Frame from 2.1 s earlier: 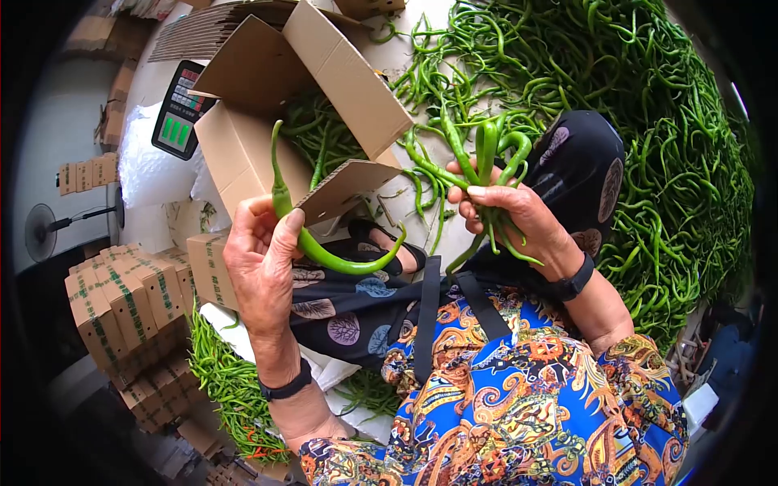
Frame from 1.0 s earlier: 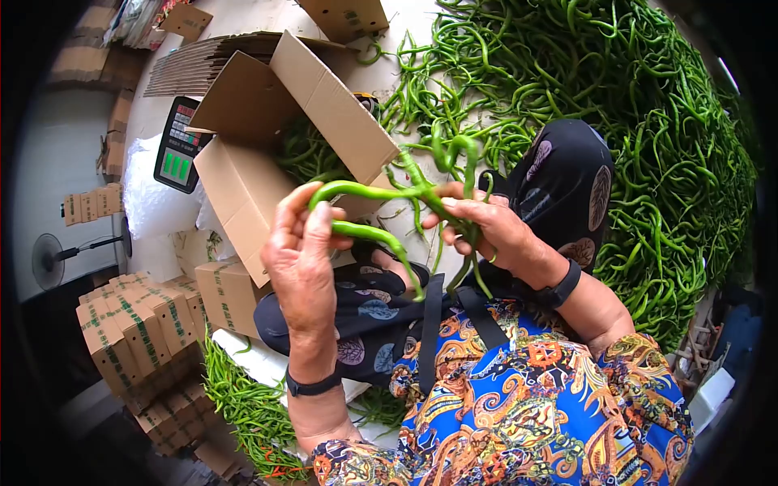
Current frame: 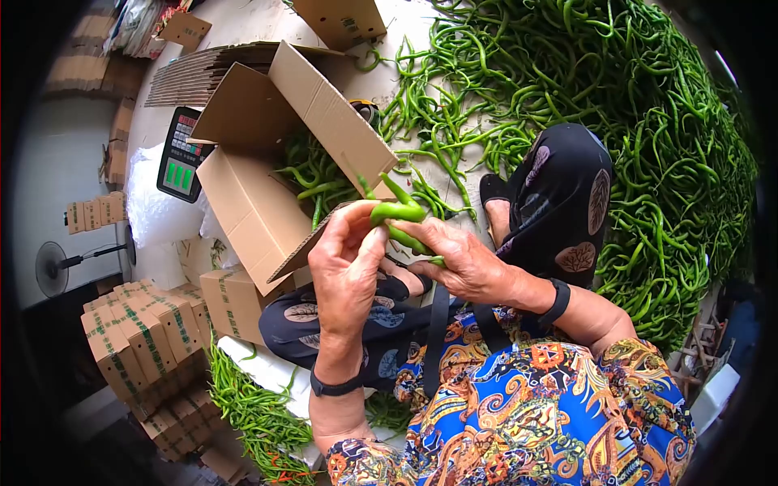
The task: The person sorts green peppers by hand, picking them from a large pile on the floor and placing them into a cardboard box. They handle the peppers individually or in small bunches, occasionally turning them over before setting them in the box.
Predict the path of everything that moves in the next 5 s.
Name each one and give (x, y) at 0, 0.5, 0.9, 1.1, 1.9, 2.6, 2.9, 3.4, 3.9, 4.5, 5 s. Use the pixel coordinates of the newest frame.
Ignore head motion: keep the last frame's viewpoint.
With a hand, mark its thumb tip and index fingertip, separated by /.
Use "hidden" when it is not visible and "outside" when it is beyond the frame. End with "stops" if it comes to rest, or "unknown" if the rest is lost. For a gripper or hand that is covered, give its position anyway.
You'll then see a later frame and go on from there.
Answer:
bunch of green peppers: (411, 225) (451, 213) (444, 199) (442, 191) (449, 177) (437, 174) (437, 173) (449, 185) (421, 225) (443, 279) (428, 289)
curled green pepper: (396, 211) (337, 249) (331, 257) (325, 262) (247, 218) (256, 236) (255, 226) (285, 320) hidden hidden hidden
slim green pepper: (411, 242) (371, 266) (364, 277) (358, 284) (268, 235) hidden hidden hidden hidden hidden hidden
left hand: (384, 226)/(376, 203) (319, 260)/(309, 230) (313, 265)/(306, 238) (308, 272)/(300, 247) (240, 242)/(228, 224) (243, 254)/(233, 239) (240, 246)/(230, 228) (265, 330)/(258, 309) (315, 383)/(307, 355) (232, 332)/(240, 315) (378, 370)/(362, 340)
right hand: (413, 266)/(399, 226) (444, 216)/(427, 197) (461, 196)/(431, 178) (457, 180)/(428, 172) (462, 168)/(437, 155) (455, 169)/(433, 165) (454, 172)/(431, 164) (460, 168)/(432, 153) (425, 213)/(400, 217) (441, 187)/(407, 191) (432, 183)/(399, 194)

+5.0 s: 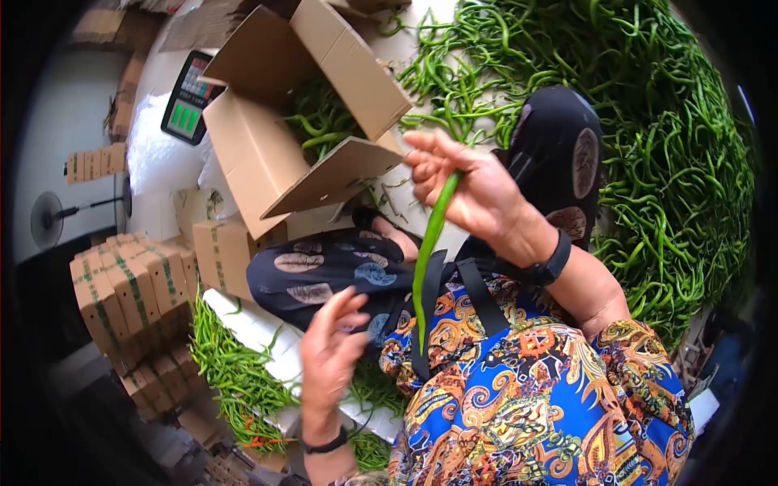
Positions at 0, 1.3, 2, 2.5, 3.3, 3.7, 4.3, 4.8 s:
bunch of green peppers: hidden (550, 164) (537, 151) (594, 68) (512, 19) (487, 116) (449, 133) (429, 156)
long light green pepper: hidden hidden hidden (562, 83) (429, 57) (335, 127) (309, 119) hidden
long green pepper: hidden hidden hidden (601, 99) (550, 70) (518, 181) (464, 203) (227, 264)
left hand: (364, 327)/(350, 293) (446, 214)/(440, 211) (444, 231)/(439, 222) (466, 176)/(464, 169) (437, 86)/(449, 80) (338, 153)/(354, 130) (442, 201)/(412, 160) (274, 308)/(262, 283)
right hand: (444, 132)/(409, 138) (534, 194)/(543, 168) (553, 173)/(555, 160) (604, 53)/(591, 45) outside (511, 72)/(453, 57) (453, 140)/(415, 112) (413, 175)/(380, 143)

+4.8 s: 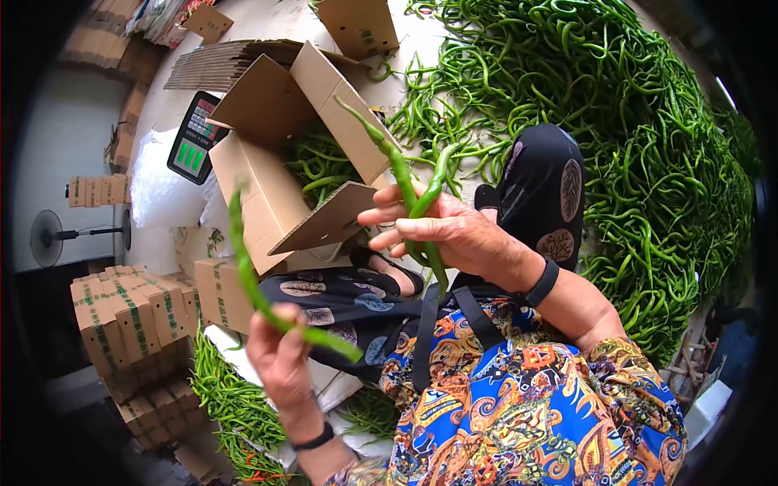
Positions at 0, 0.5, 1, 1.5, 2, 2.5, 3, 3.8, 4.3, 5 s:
bunch of green peppers: (416, 207) (399, 228) (386, 239) (404, 242) (251, 131) hidden hidden hidden hidden hidden
bunch of green peppers: hidden hidden hidden hidden hidden hidden (658, 239) (643, 236) (658, 196) (700, 142)
left hand: (298, 332)/(287, 313) (335, 420)/(327, 413) (373, 257)/(373, 254) (418, 287)/(408, 263) (273, 182)/(265, 163) (409, 174)/(404, 162) (458, 234)/(455, 223) (471, 250)/(470, 241) (470, 245)/(471, 237) (549, 212)/(547, 169)
right hand: (403, 226)/(376, 199) (375, 258)/(374, 248) (401, 231)/(386, 220) (402, 226)/(399, 214) (610, 235)/(604, 225) (660, 288)/(671, 284) (639, 247)/(653, 230) (639, 240)/(641, 230) (656, 204)/(660, 195) (694, 146)/(668, 113)

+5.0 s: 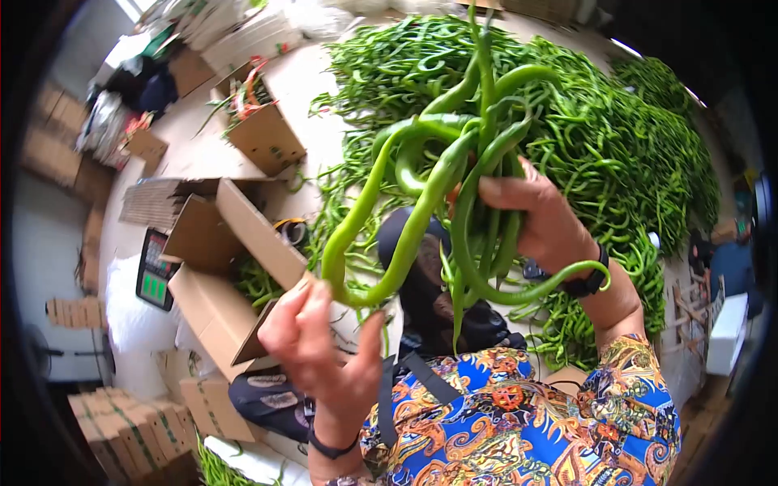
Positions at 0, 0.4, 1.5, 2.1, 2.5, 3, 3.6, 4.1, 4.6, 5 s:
bunch of green peppers: (486, 176) (362, 285) (355, 323) (352, 346) (347, 314) (344, 309) (344, 297) (343, 302) (341, 302) (353, 303)
U-shaped green pepper: (359, 286) (271, 361) (246, 302) (246, 302) (246, 302) (246, 302) hidden hidden hidden hidden
small bunch of curved green peppers: hidden hidden (296, 337) (232, 342) (240, 332) (218, 328) (255, 291) (255, 291) (255, 291) hidden
long hooked green pepper: (489, 292) (407, 349) (399, 363) (403, 362) (387, 341) (383, 336) (378, 337) (324, 360) (339, 368) (301, 395)
left hand: (358, 307)/(326, 284) (264, 355)/(265, 340) (287, 343)/(284, 322) (230, 345)/(219, 322) (225, 344)/(221, 321) (202, 335)/(205, 313) (349, 326)/(338, 319) (309, 334)/(314, 322) (342, 331)/(336, 322) (295, 362)/(296, 357)
right hand: (486, 183)/(454, 164) (365, 300)/(350, 283) (364, 340)/(342, 332) (382, 370)/(362, 362) (350, 327)/(334, 312) (343, 319)/(329, 300) (335, 311)/(326, 289) (339, 308)/(330, 304) (337, 309)/(322, 297) (347, 303)/(332, 293)

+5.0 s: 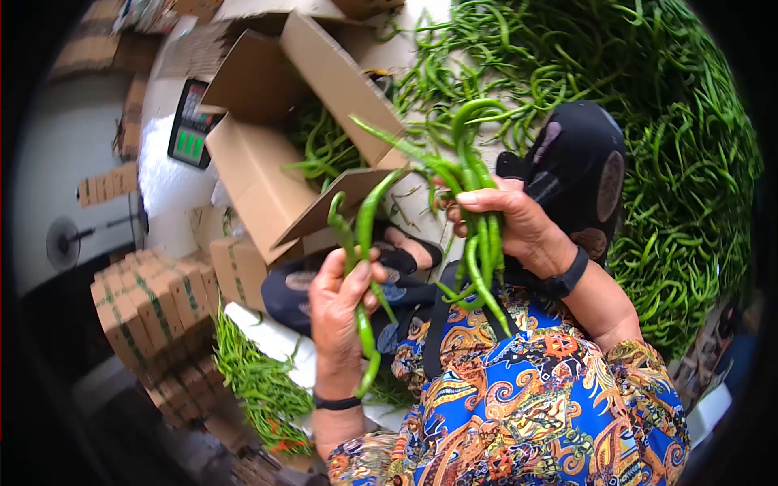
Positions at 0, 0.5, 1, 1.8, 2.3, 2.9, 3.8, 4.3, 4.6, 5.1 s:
bunch of green peppers: (477, 200) (472, 215) (460, 207) (458, 207) (444, 216) (429, 221) (477, 227) (468, 209) (457, 211) (444, 201)
long hooked green pepper: (362, 310) (349, 429) (247, 370) hidden hidden hidden hidden hidden hidden hidden
small bunch of thin green peppers: hidden hidden hidden (427, 222) (405, 223) (393, 225) (423, 230) (253, 359) hidden hidden
left hand: (367, 263)/(367, 253) (353, 428)/(353, 422) (211, 347)/(211, 318) (433, 251)/(431, 223) (415, 240)/(426, 222) (416, 250)/(418, 229) (449, 252)/(427, 228) (285, 378)/(262, 367) (374, 407)/(363, 395) (448, 251)/(433, 231)
right hand: (465, 198)/(439, 175) (455, 201)/(426, 188) (448, 204)/(419, 187) (447, 195)/(423, 176) (427, 235)/(414, 191) (418, 247)/(409, 211) (448, 226)/(446, 209) (458, 189)/(432, 184) (450, 198)/(431, 190) (447, 203)/(422, 191)

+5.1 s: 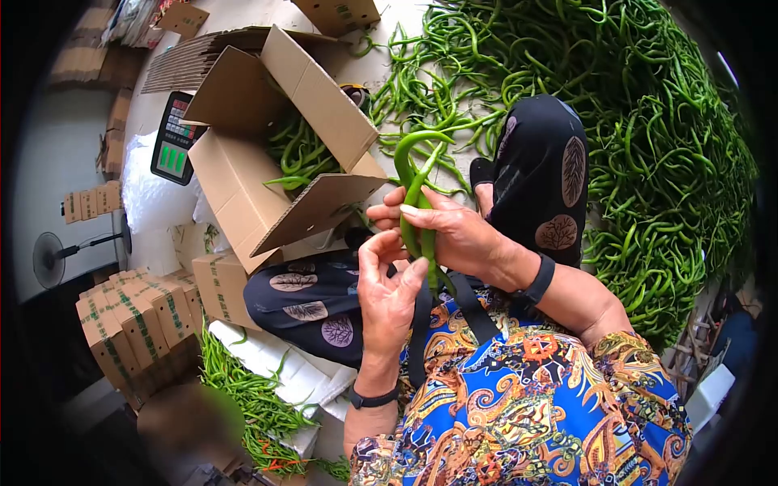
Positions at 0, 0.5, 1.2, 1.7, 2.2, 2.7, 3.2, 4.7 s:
bunch of green peppers: (413, 207) (398, 209) (289, 145) hidden hidden hidden hidden hidden
bunch of green peppers: hidden hidden hidden hidden hidden hidden (701, 288) (729, 292)
left hand: (417, 254)/(401, 236) (421, 240)/(397, 214) (425, 219)/(416, 197) (422, 219)/(412, 228) (434, 163)/(424, 161) (453, 239)/(444, 230) (449, 250)/(440, 239) (474, 247)/(469, 236)
right hand: (413, 206)/(389, 197) (399, 212)/(378, 212) (561, 170)/(562, 163) (527, 221)/(550, 192) (506, 143)/(505, 129) (616, 293)/(622, 282) (695, 283)/(687, 295) (727, 299)/(732, 298)

